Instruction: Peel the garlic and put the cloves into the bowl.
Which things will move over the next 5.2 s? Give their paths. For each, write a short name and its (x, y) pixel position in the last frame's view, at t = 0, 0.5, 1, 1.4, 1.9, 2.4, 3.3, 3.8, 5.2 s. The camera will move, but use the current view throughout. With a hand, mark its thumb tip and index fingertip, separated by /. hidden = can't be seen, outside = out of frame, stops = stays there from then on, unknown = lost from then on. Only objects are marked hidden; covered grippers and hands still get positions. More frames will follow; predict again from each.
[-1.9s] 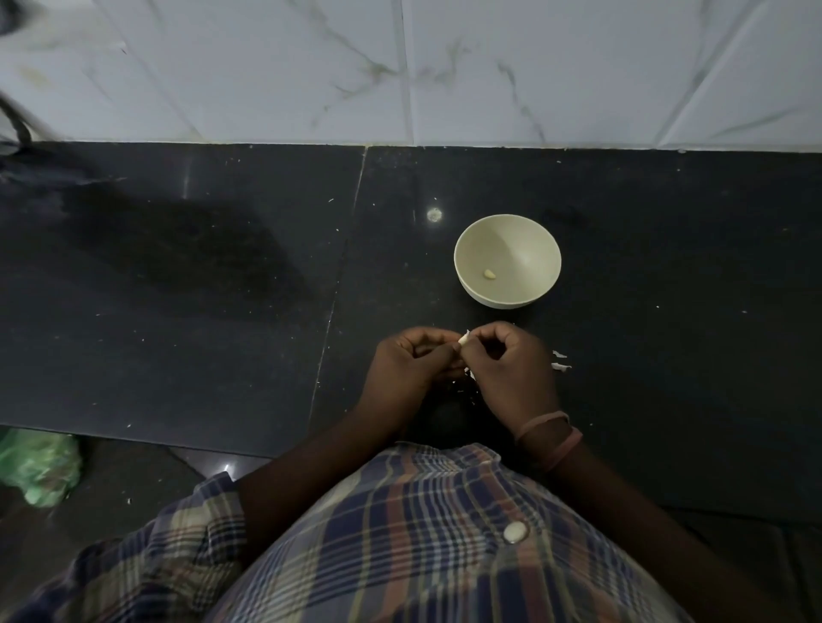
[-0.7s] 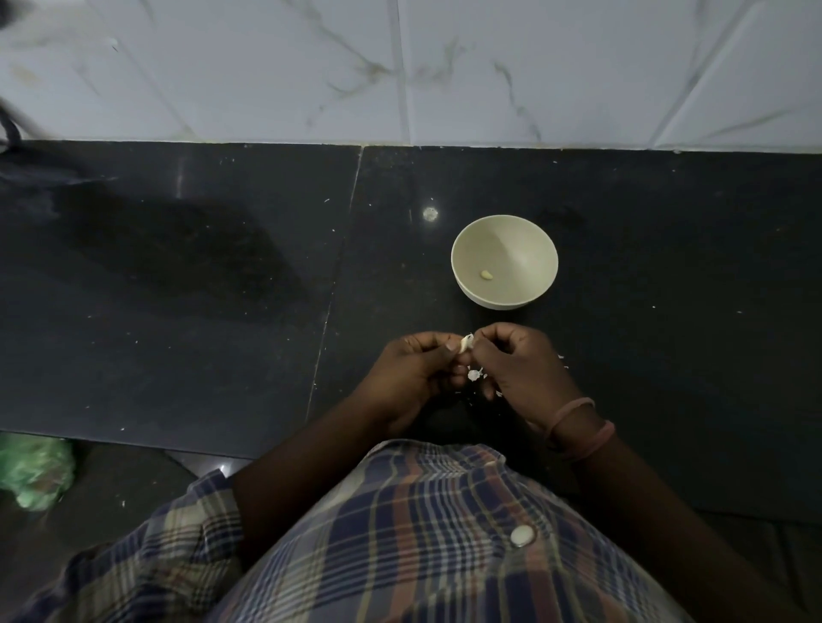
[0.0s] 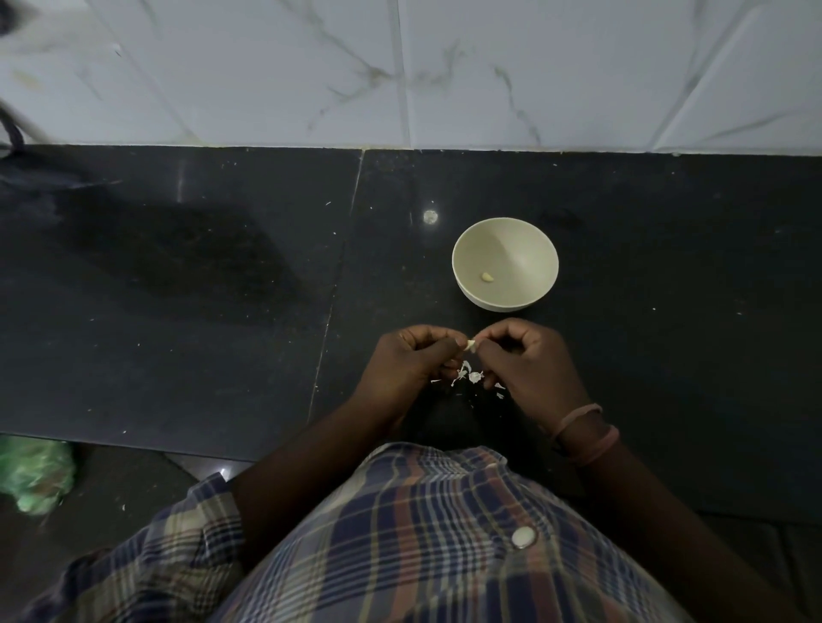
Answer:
right hand: (479, 343)/(475, 346) (474, 344)/(477, 349) (473, 342)/(472, 347) (475, 342)/(474, 346) (482, 348)/(487, 346) (471, 348)/(467, 337) (467, 351)/(471, 352) (466, 348)/(472, 352) (462, 352)/(468, 308)

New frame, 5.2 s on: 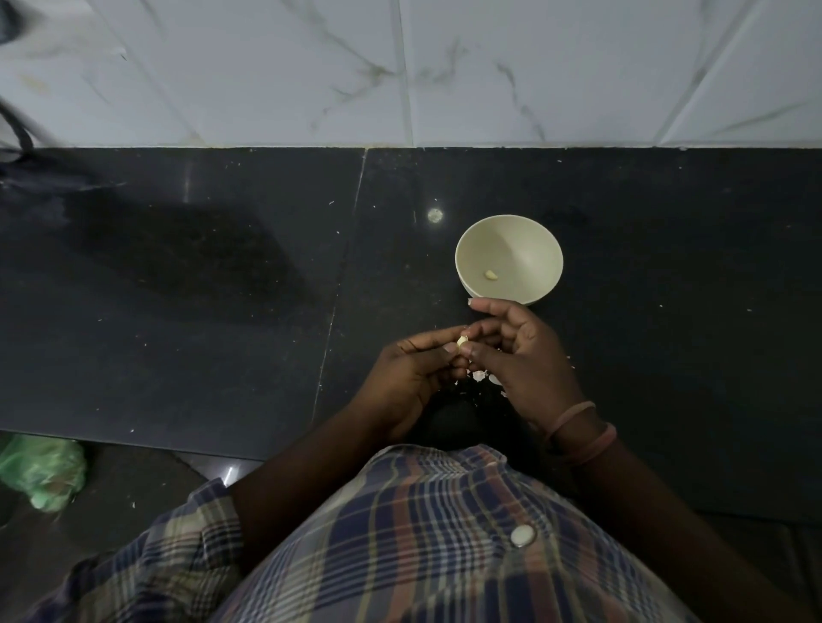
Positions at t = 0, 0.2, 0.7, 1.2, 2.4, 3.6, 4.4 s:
left hand: (453, 351)/(468, 336) (452, 353)/(470, 337) (457, 348)/(472, 337) (446, 346)/(459, 337) (441, 345)/(451, 334) (453, 345)/(458, 339) (449, 344)/(462, 334)
right hand: (465, 350)/(471, 306) (465, 350)/(471, 305) (473, 343)/(478, 300) (477, 341)/(479, 307) (472, 343)/(483, 347) (461, 343)/(460, 348) (467, 340)/(464, 345)

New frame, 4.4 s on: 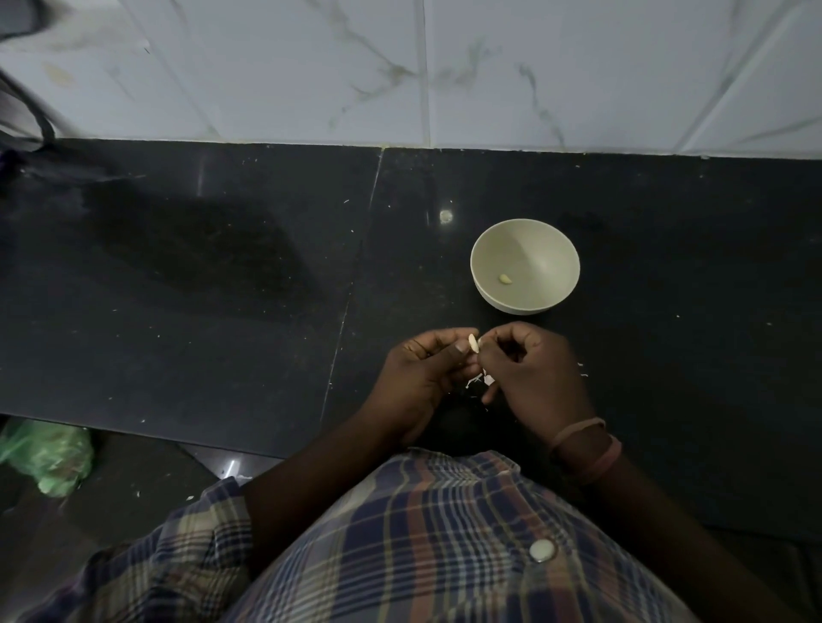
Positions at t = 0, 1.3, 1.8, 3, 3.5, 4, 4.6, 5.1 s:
pale garlic clove: (474, 343) (460, 337) (456, 333) (473, 335) (470, 331) stops
left hand: (464, 347)/(477, 338) (451, 337)/(465, 335) (448, 341)/(461, 331) (468, 339)/(472, 326) (466, 335)/(469, 326) (462, 339)/(468, 321) stops
right hand: (483, 344)/(479, 349) (479, 344)/(484, 339) (485, 342)/(479, 336) (474, 348)/(476, 342) (474, 344)/(476, 340) (481, 341)/(477, 342) (475, 346)/(478, 343) (486, 329)/(487, 333)

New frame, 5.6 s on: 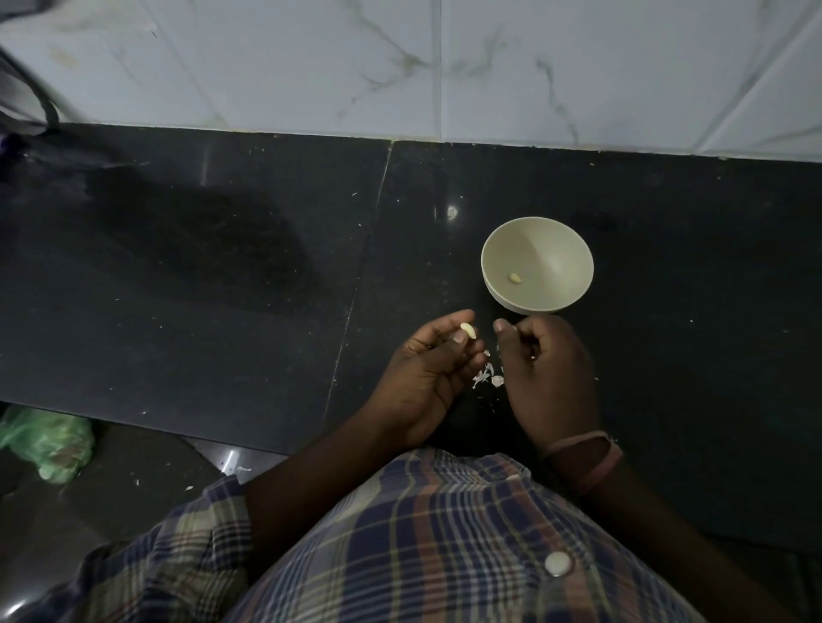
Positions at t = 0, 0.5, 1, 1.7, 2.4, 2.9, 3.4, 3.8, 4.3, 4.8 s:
left hand: (465, 339)/(476, 319) (468, 340)/(476, 324) (467, 345)/(476, 332) (477, 344)/(491, 328) (467, 346)/(480, 325) (475, 346)/(490, 327) (468, 340)/(475, 328) (467, 338)/(478, 328) (470, 335)/(472, 331) (469, 343)/(475, 351)
right hand: (502, 325)/(511, 344) (485, 335)/(484, 331) (476, 345)/(475, 345) (481, 338)/(482, 344) (483, 342)/(477, 337) (482, 338)/(479, 340) (490, 341)/(484, 309) (486, 343)/(478, 316) (493, 338)/(484, 318) (491, 346)/(477, 333)

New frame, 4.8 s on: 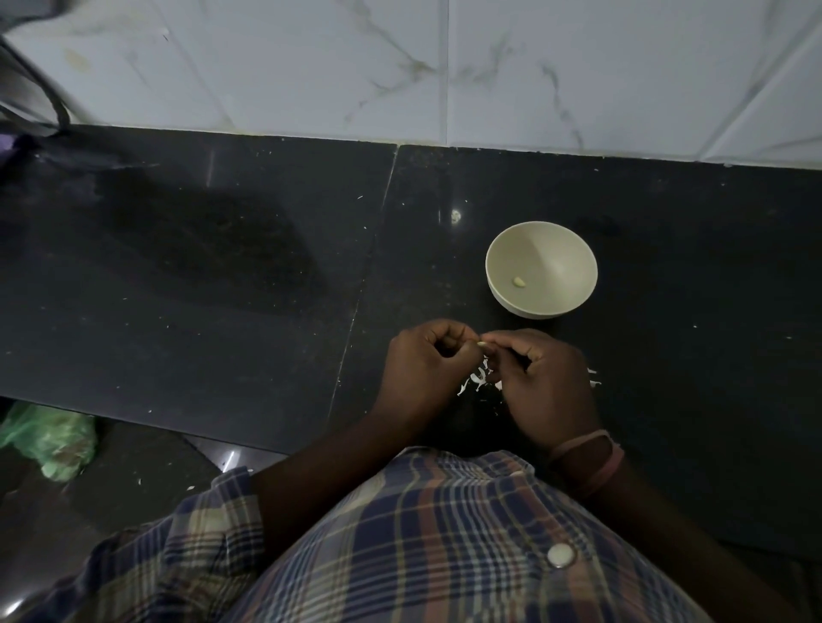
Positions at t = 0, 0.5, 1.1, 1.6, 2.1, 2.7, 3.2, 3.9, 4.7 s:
pale garlic clove: (483, 344) (487, 336) (494, 333) (496, 332) (485, 327) (478, 327) (469, 324) (482, 335) (474, 325)
left hand: (473, 346)/(480, 353) (469, 340)/(481, 344) (460, 338)/(468, 340) (449, 343)/(468, 333) (477, 340)/(481, 331) (475, 335)/(479, 322) (466, 332)/(472, 316) (481, 343)/(474, 332) (466, 337)/(471, 322)
right hand: (496, 349)/(481, 335) (497, 341)/(488, 319) (496, 338)/(483, 325) (502, 336)/(486, 330) (494, 339)/(484, 320) (492, 338)/(490, 306) (507, 350)/(499, 334) (488, 337)/(489, 337) (511, 323)/(504, 340)

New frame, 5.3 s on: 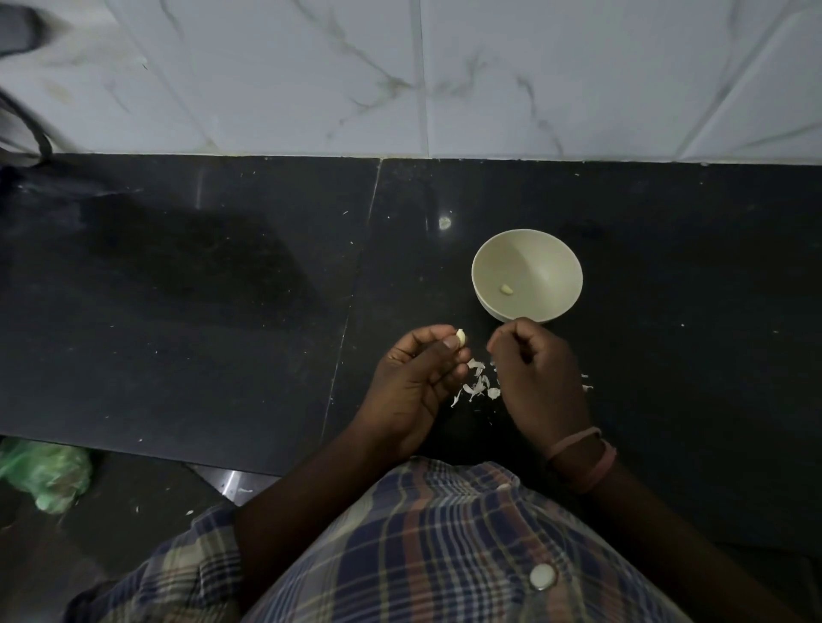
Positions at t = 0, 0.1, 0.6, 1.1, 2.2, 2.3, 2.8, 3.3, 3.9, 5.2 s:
pale garlic clove: (461, 338) (461, 337) (468, 338) (470, 346) (481, 320) (491, 311) (521, 289) stops
unpeeled garlic clove: hidden hidden hidden hidden hidden hidden hidden hidden (534, 373) (502, 365)
left hand: (457, 343)/(455, 333) (455, 344)/(457, 332) (465, 350)/(466, 340) (463, 356)/(466, 347) (472, 327)/(475, 321) (481, 320)/(485, 313) (500, 302)/(495, 295) (468, 315)/(480, 319) (490, 391)/(503, 370) (501, 372)/(504, 362)
right hand: (499, 334)/(487, 351) (481, 335)/(472, 333) (473, 341)/(470, 346) (479, 349)/(470, 355) (518, 364)/(499, 366) (523, 358)/(507, 368) (521, 354)/(507, 351) (509, 377)/(508, 368) (535, 386)/(541, 389) (511, 369)/(503, 370)

